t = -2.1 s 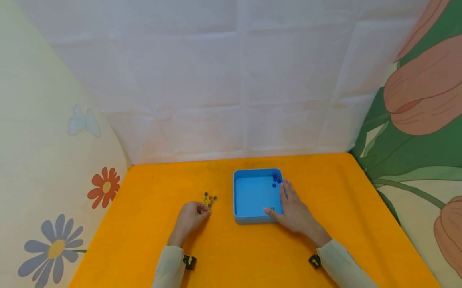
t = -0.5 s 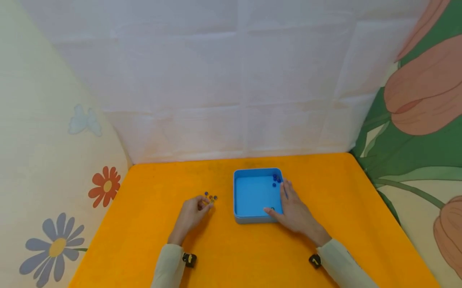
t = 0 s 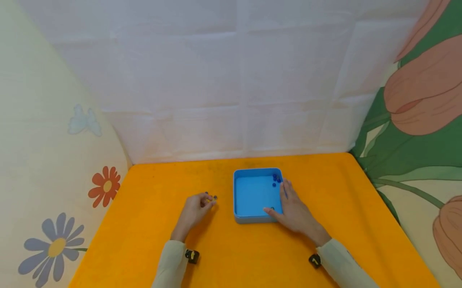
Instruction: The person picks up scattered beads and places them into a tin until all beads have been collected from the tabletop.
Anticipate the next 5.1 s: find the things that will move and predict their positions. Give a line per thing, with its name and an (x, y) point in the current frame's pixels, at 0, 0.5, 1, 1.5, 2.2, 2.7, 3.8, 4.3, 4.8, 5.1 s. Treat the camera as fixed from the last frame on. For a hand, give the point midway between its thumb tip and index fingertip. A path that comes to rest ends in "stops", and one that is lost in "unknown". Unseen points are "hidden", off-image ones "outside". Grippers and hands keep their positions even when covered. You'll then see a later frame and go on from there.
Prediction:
yellow bead: (215, 201) (217, 198) (219, 195) (221, 192) (228, 188) (233, 186) (246, 179) (251, 176) (253, 173) (254, 171)
left hand: (207, 202) (210, 199) (211, 197) (214, 194) (221, 189) (226, 186) (240, 180) (244, 176) (247, 172) (248, 172)

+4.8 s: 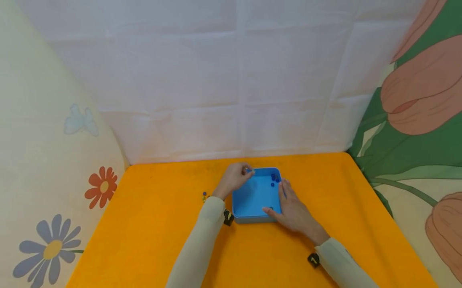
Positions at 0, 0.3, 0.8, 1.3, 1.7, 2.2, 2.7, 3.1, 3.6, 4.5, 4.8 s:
yellow bead: (253, 172) (254, 170) (255, 168) (259, 168) (263, 168) (268, 180) (268, 180) (268, 180) hidden hidden hidden
left hand: (246, 172) (247, 171) (248, 169) (251, 168) (255, 171) (255, 172) (247, 168) (239, 170) (225, 181) (202, 199) (199, 204)

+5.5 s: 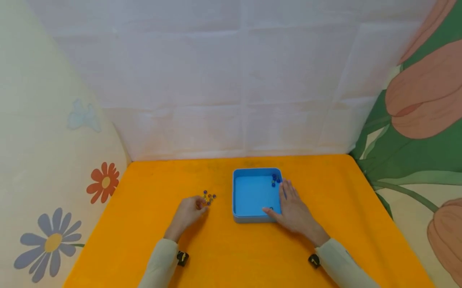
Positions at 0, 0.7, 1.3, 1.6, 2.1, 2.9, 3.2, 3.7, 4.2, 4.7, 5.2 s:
purple bead: (209, 203) (209, 203) (209, 203) (209, 203) (214, 202) (219, 196) (222, 193) (227, 189) (236, 184) (243, 177) (252, 171)
left hand: (200, 207) (202, 206) (202, 206) (202, 206) (207, 205) (212, 198) (215, 196) (221, 191) (229, 185) (237, 178) (245, 173)

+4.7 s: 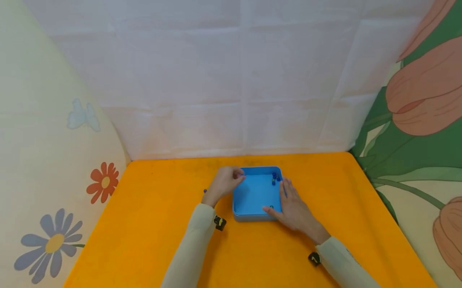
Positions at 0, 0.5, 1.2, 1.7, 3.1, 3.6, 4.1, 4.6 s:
purple bead: (244, 175) (253, 170) (257, 167) (261, 167) (269, 181) stops
left hand: (237, 177) (245, 171) (250, 169) (255, 169) (253, 171) (241, 175) (217, 184) (198, 197)

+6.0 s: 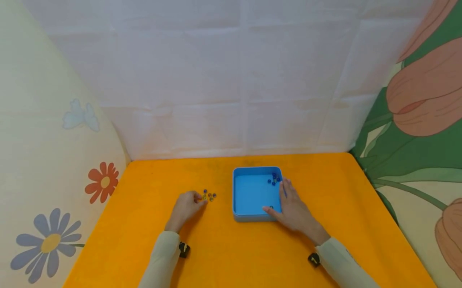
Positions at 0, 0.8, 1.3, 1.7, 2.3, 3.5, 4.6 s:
yellow bead: (204, 199) (204, 198) (204, 198) (205, 199) (210, 194) (227, 184) (247, 172)
left hand: (197, 201) (197, 201) (197, 201) (198, 201) (201, 196) (219, 185) (239, 173)

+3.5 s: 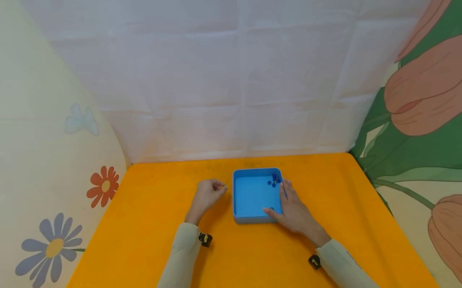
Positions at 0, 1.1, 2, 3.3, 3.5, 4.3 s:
yellow bead: (227, 186) (248, 175) (259, 169) (264, 169) (267, 183) (267, 183)
left hand: (219, 187) (239, 175) (251, 172) (255, 171) stops

